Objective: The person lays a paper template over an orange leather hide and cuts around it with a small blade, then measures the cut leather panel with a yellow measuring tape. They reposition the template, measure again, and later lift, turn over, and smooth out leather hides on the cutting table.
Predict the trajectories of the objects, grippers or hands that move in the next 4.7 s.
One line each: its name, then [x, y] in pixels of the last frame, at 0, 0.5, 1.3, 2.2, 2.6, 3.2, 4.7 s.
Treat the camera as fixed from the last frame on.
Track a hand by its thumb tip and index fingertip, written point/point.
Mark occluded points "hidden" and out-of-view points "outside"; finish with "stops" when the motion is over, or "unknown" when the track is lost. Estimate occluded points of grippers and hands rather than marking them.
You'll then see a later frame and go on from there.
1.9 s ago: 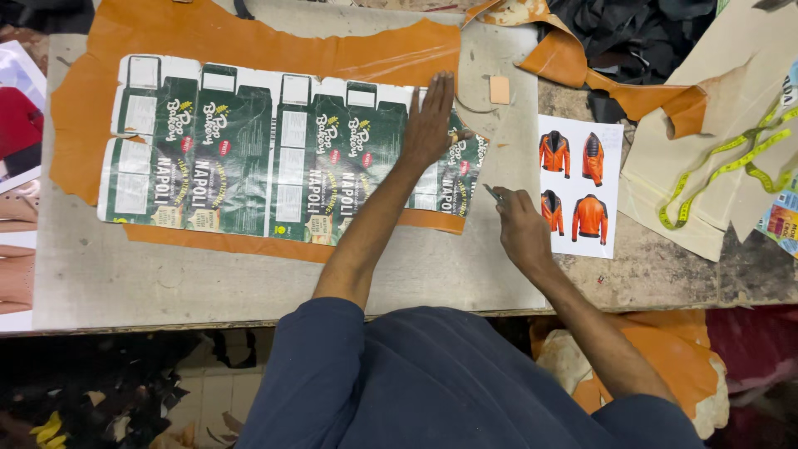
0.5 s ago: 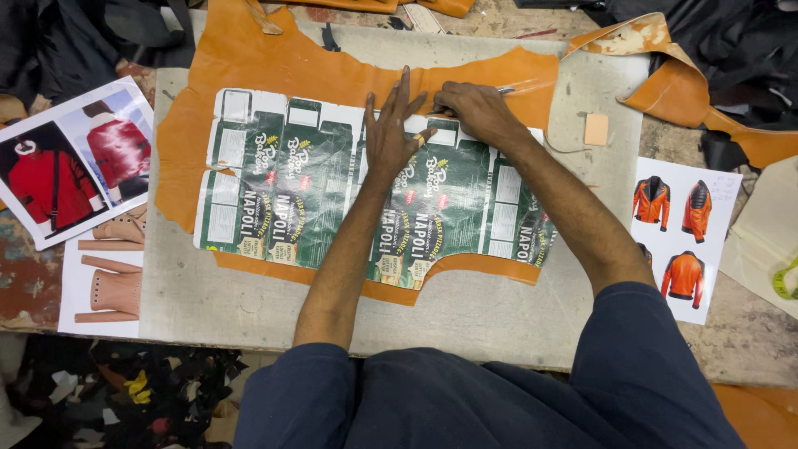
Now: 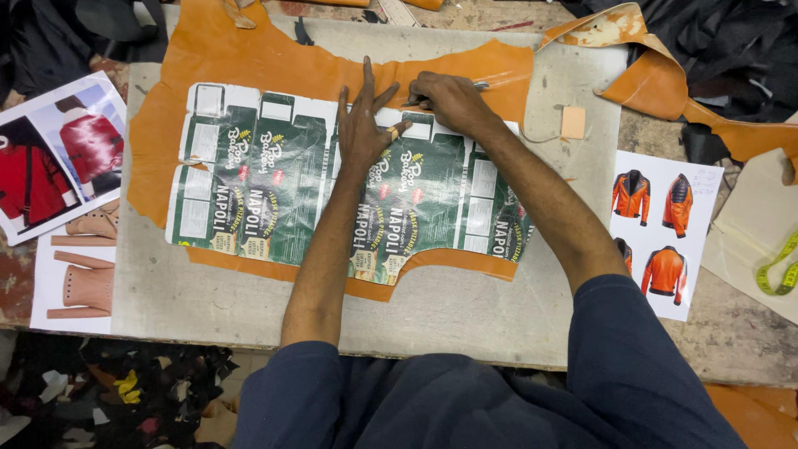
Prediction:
teal cutting blade: [469, 87] [482, 92] [504, 74] [564, 81] [549, 145] [586, 117] [639, 127]
left hand: [416, 126]/[365, 57] [427, 128]/[376, 58] [434, 117]/[386, 49] [430, 132]/[382, 60] [425, 146]/[380, 71] [426, 144]/[391, 74] [416, 150]/[375, 74]
right hand: [420, 99]/[414, 97] [426, 107]/[425, 101] [455, 92]/[448, 89] [560, 94]/[571, 80] [546, 150]/[559, 144] [568, 111]/[567, 106] [591, 112]/[588, 103]

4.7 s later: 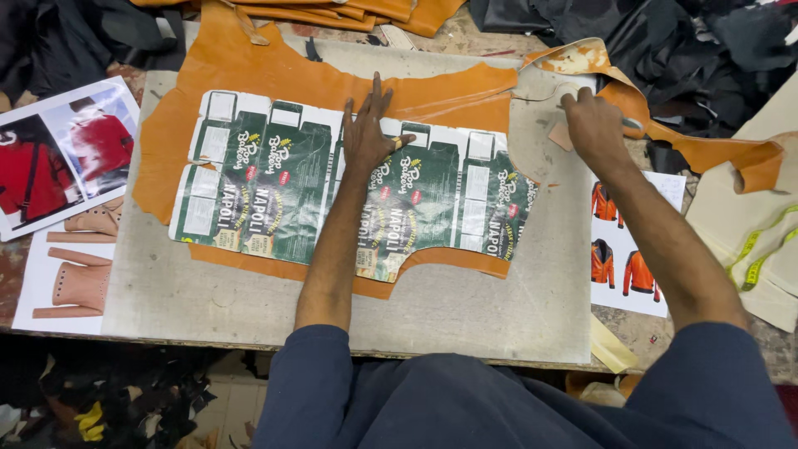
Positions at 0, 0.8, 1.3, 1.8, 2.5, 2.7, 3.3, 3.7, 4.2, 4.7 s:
teal cutting blade: [614, 120] [287, 98] [247, 83] [266, 87] [368, 106] [390, 108] [445, 109] [464, 99] [382, 150] [303, 198]
irregular orange leather offcut: hidden hidden hidden hidden hidden hidden hidden hidden [208, 66] [174, 80]
left hand: [421, 141]/[386, 71] [241, 149]/[204, 99] [238, 145]/[193, 89] [261, 150]/[215, 92] [283, 157]/[235, 91] [289, 157]/[241, 90] [297, 159]/[249, 91] [298, 162]/[249, 90] [282, 172]/[229, 99] [192, 178]/[203, 115]
right hand: [572, 108]/[569, 101] [220, 82]/[207, 70] [162, 66]/[155, 58] [188, 71]/[180, 58] [311, 94]/[302, 84] [339, 99]/[330, 89] [401, 107]/[389, 100] [423, 105]/[408, 97] [431, 71]/[412, 42] [250, 208]/[260, 191]

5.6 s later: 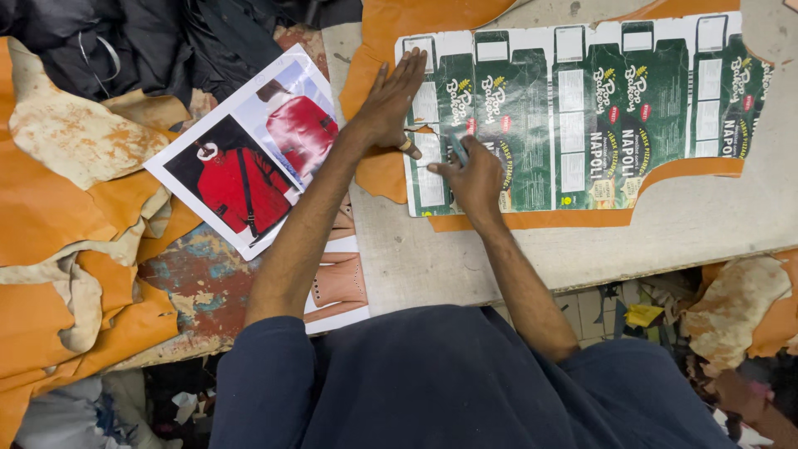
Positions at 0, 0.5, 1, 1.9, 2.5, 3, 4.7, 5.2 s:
green printed paper template: [579, 120] [579, 120] [579, 120] [579, 120] [581, 130] [666, 136] [659, 135] [659, 135]
teal cutting blade: [458, 150] [456, 160] [488, 157] [488, 157] [488, 142] [573, 194] [442, 87] [453, 235]
left hand: [415, 162]/[421, 57] [434, 148]/[426, 79] [398, 154]/[398, 72] [418, 185]/[414, 93] [442, 140]/[407, 98] [545, 96]/[555, 77] unknown
right hand: [429, 170]/[454, 159] [434, 168]/[455, 152] [388, 135]/[412, 72] [413, 274]/[435, 201] [488, 169]/[504, 146] [575, 214]/[586, 205] [429, 79]/[429, 51] [444, 233]/[446, 205]

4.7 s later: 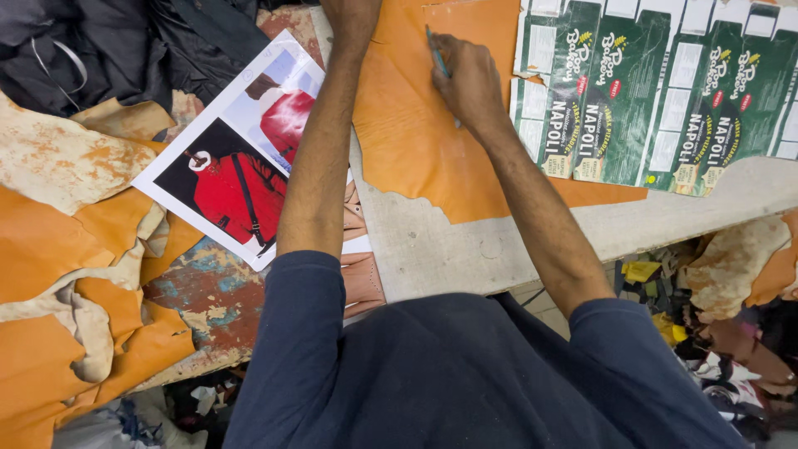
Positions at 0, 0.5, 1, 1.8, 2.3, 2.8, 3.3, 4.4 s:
green printed paper template: [673, 95] [673, 95] [673, 95] [673, 95] [706, 87] [715, 117] outside outside
teal cutting blade: [440, 60] [459, 218] [471, 264] [690, 172] outside outside stops
orange leather panel: [549, 185] [549, 185] [549, 185] [549, 185] [549, 185] [549, 185] [549, 185] outside
irregular orange leather offcut: hidden hidden [405, 3] outside outside outside outside outside
right hand: [434, 63]/[433, 31] [458, 230]/[458, 200] [492, 289]/[491, 261] [786, 194]/outside outside [791, 50]/[796, 7] unknown

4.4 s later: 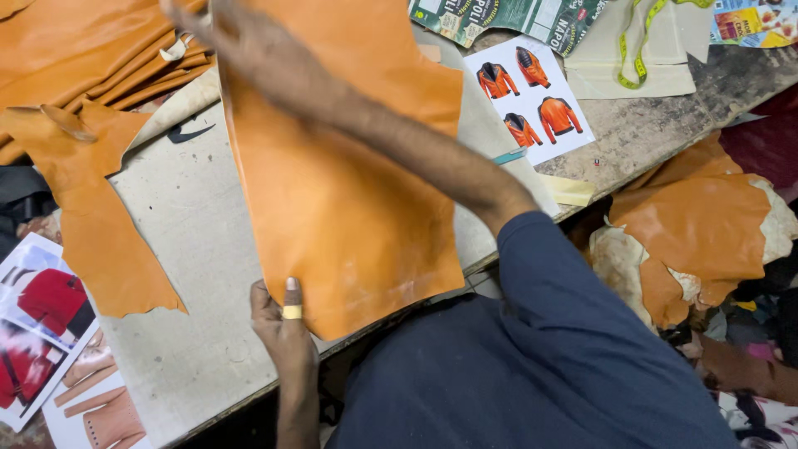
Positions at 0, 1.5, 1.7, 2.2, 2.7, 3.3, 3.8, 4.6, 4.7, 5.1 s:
orange leather panel: [349, 181] [369, 194] [370, 190] [368, 193] [368, 190] [366, 194] [357, 199] stops
left hand: [294, 285]/[293, 285] [292, 168]/[263, 141] [301, 157]/[269, 135] [275, 176]/[272, 136] [281, 208]/[273, 190] [275, 228]/[276, 207] [272, 220]/[261, 166] [268, 198]/[260, 156] [269, 202]/[258, 147] [264, 207]/[250, 123]
right hand: [249, 91]/[183, 59] [388, 266]/[372, 248] [371, 235]/[354, 224] [293, 196]/[273, 166] [288, 194]/[273, 167] [282, 196]/[266, 165] [283, 193]/[266, 166] [291, 264]/[267, 230] [289, 270]/[268, 232] [277, 286]/[266, 238]

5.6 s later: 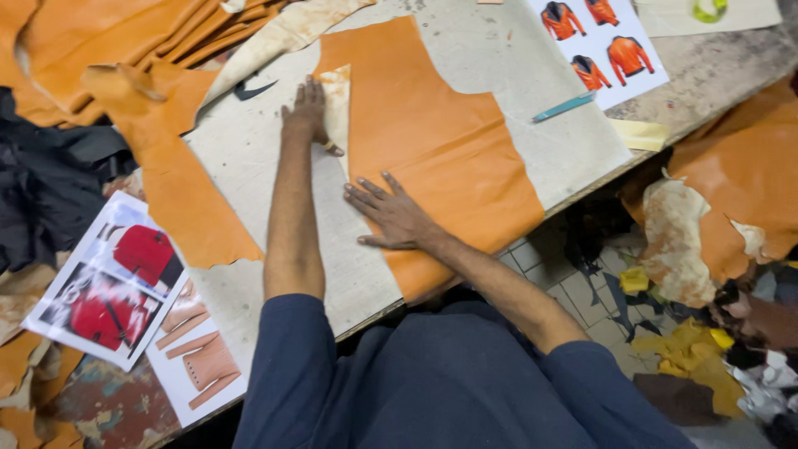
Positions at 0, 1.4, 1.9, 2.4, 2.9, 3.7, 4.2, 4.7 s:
orange leather panel: [426, 156] [426, 156] [426, 156] [426, 156] [426, 156] [407, 151] [426, 104] [426, 104]
yellow measuring tape: [711, 10] [711, 10] [711, 10] [711, 10] [711, 10] [711, 10] [711, 10] [643, 12]
left hand: [343, 161]/[319, 72] [338, 166]/[309, 78] [339, 165]/[308, 78] [342, 165]/[310, 78] [349, 161]/[311, 74] [335, 134]/[291, 131] [444, 118]/[441, 123] [548, 137]/[539, 106]
right hand: [357, 241]/[347, 192] [380, 269]/[375, 220] [484, 233]/[504, 201] [489, 238]/[508, 208] [425, 221]/[435, 177] [564, 115]/[571, 87] outside unknown

